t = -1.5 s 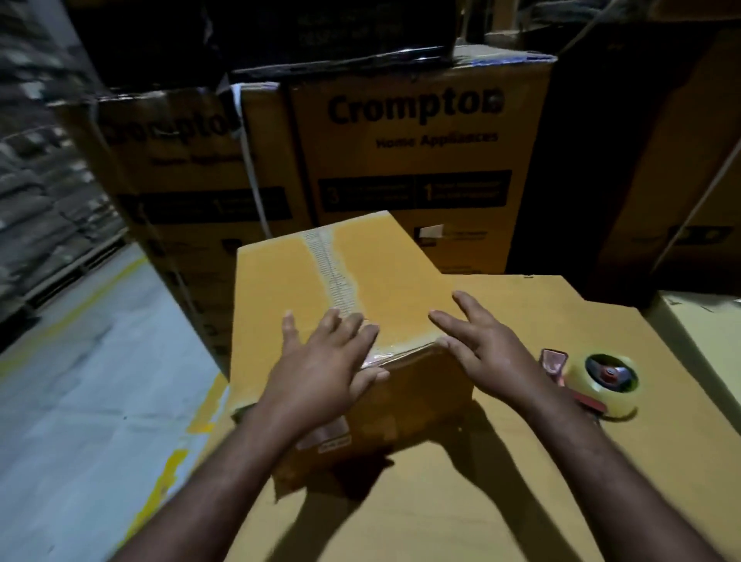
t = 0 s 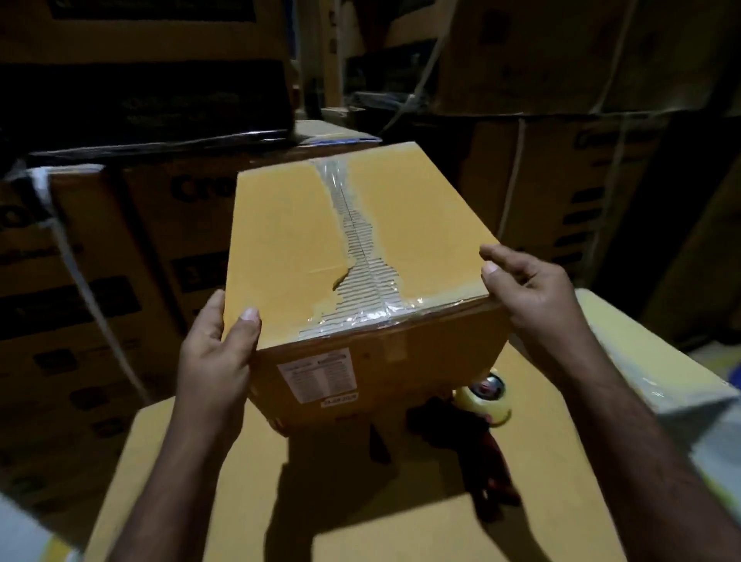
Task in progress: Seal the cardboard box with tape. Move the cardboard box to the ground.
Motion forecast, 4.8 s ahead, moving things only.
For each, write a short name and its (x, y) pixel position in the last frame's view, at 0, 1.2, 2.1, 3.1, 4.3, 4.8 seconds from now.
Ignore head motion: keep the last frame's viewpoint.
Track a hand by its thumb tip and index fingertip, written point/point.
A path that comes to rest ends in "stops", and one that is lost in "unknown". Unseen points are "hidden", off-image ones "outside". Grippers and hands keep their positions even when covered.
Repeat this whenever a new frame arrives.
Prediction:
small taped cardboard box with torn strip: (361, 284) (723, 296) outside stops
left hand: (248, 311)/(236, 283) (608, 284)/(587, 272) (637, 383)/(618, 380) unknown
right hand: (488, 266)/(486, 243) outside (680, 369)/(668, 384) unknown

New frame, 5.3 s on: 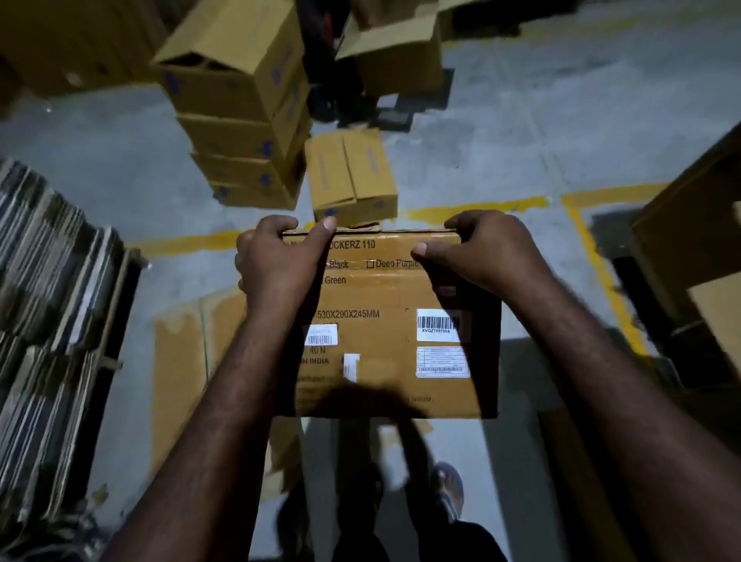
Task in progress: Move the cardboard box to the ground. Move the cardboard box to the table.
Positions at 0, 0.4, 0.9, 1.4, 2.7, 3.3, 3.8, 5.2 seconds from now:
long cardboard box with barcode labels: (388, 322) (466, 224) (738, 68) hidden outside outside outside outside
left hand: (330, 215)/(303, 220) outside unknown
right hand: (413, 244)/(443, 221) (611, 75)/(678, 41) unknown

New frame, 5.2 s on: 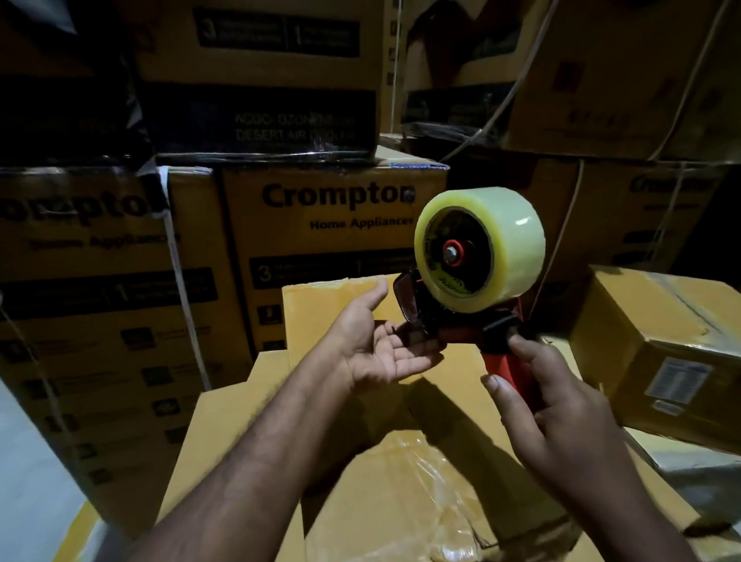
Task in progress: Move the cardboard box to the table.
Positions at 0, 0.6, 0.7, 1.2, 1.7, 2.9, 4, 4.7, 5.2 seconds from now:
long cardboard box with barcode labels: (411, 446) (411, 446) (411, 446) (411, 446) (411, 446) (411, 446) (353, 340) (368, 383) (377, 423)
red-handled tape dispenser with clear tape: (475, 284) (406, 256) (403, 250) (390, 250) (371, 271) (367, 274) (387, 313) (405, 339) (412, 353)
left hand: (396, 280)/(426, 329) (363, 252)/(372, 277) (356, 238)/(373, 273) (351, 275)/(356, 276) (343, 272)/(348, 273) (347, 276)/(343, 283) (354, 280)/(342, 280) (377, 310)/(376, 291) (384, 357)/(400, 340)
right hand: (490, 377)/(505, 339) (417, 332)/(428, 294) (410, 322)/(424, 285) (393, 303)/(407, 272) (377, 312)/(388, 282) (366, 313)/(379, 284) (384, 357)/(399, 315) (411, 395)/(423, 345) (426, 426)/(436, 367)

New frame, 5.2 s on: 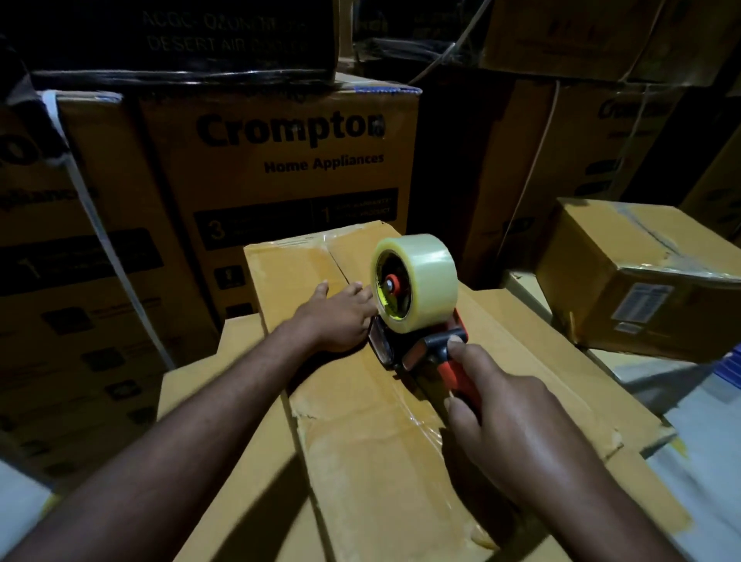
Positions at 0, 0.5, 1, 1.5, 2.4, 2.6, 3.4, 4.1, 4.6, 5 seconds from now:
long cardboard box with barcode labels: (388, 394) (398, 413) (444, 453) (455, 464) (462, 467) (455, 465) (443, 455) (428, 449) (423, 437) (407, 420)
red-handled tape dispenser with clear tape: (415, 311) (452, 361) (503, 386) (531, 420) (664, 540) outside outside outside outside outside
left hand: (373, 314)/(386, 294) (375, 313)/(375, 295) (416, 428)/(405, 388) (515, 523)/(436, 437) (506, 527)/(444, 424) (500, 530)/(454, 424) (501, 554)/(505, 469) (458, 520)/(491, 479) outside/(508, 479) (473, 511)/(492, 482)
right hand: (444, 391)/(449, 325) (491, 457)/(486, 377) (551, 484)/(539, 414) (578, 514)/(558, 451) outside outside outside outside outside outside

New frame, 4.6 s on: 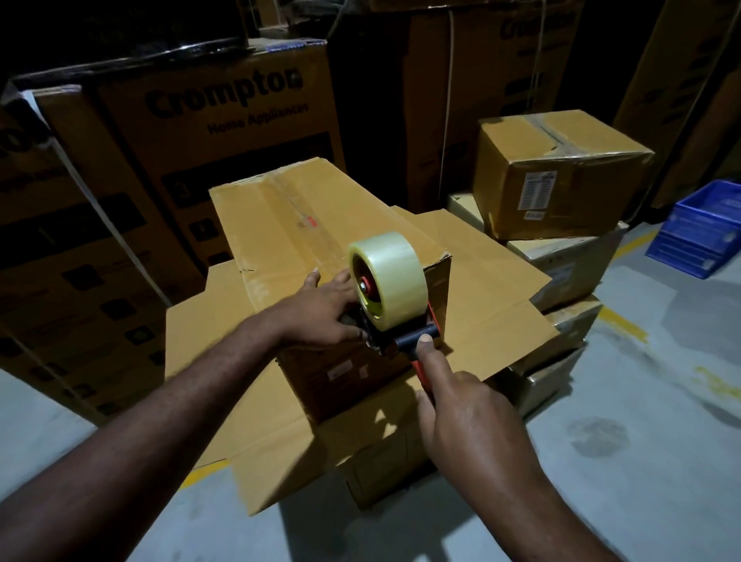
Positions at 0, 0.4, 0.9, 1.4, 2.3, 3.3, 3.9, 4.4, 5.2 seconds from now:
long cardboard box with barcode labels: (324, 276) (319, 272) (323, 273) (334, 282) (321, 276) (366, 262) stops
red-handled tape dispenser with clear tape: (391, 299) (377, 295) (420, 290) (395, 231) (316, 217) (253, 160) (204, 180) (207, 220) (224, 227)
left hand: (362, 328)/(377, 289) (352, 305)/(369, 293) (368, 294)/(368, 280) (362, 314)/(361, 294) (299, 286)/(306, 287) (198, 192)/(246, 219) (180, 240)/(194, 248) (178, 257)/(178, 265) (193, 263)/(193, 271)
right hand: (414, 376)/(426, 314) (390, 373)/(403, 316) (426, 361)/(445, 308) (402, 317)/(427, 252) (334, 296)/(351, 237) (307, 241)/(299, 183) (260, 250)/(250, 198) (255, 272)/(243, 225) (279, 293)/(257, 233)

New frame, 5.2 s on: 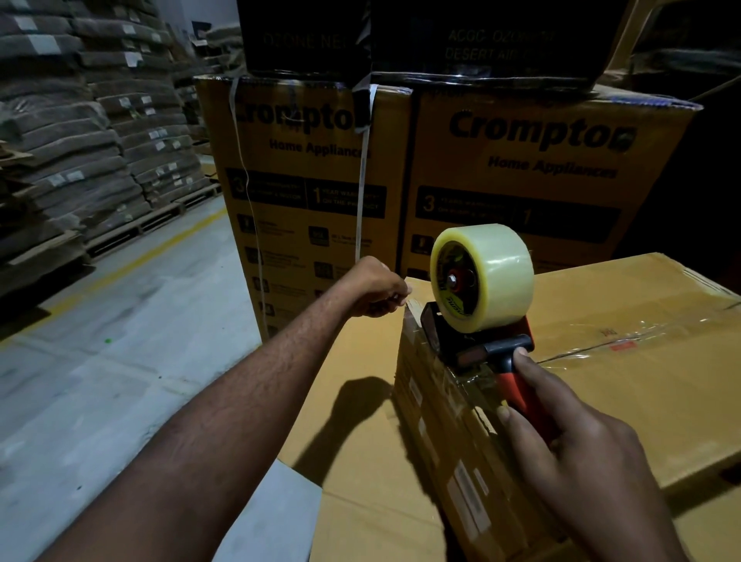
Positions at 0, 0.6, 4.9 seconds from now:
left hand: (407, 291)/(402, 297) (410, 298)/(384, 238) unknown
right hand: (493, 418)/(518, 338) (493, 393)/(518, 311) unknown

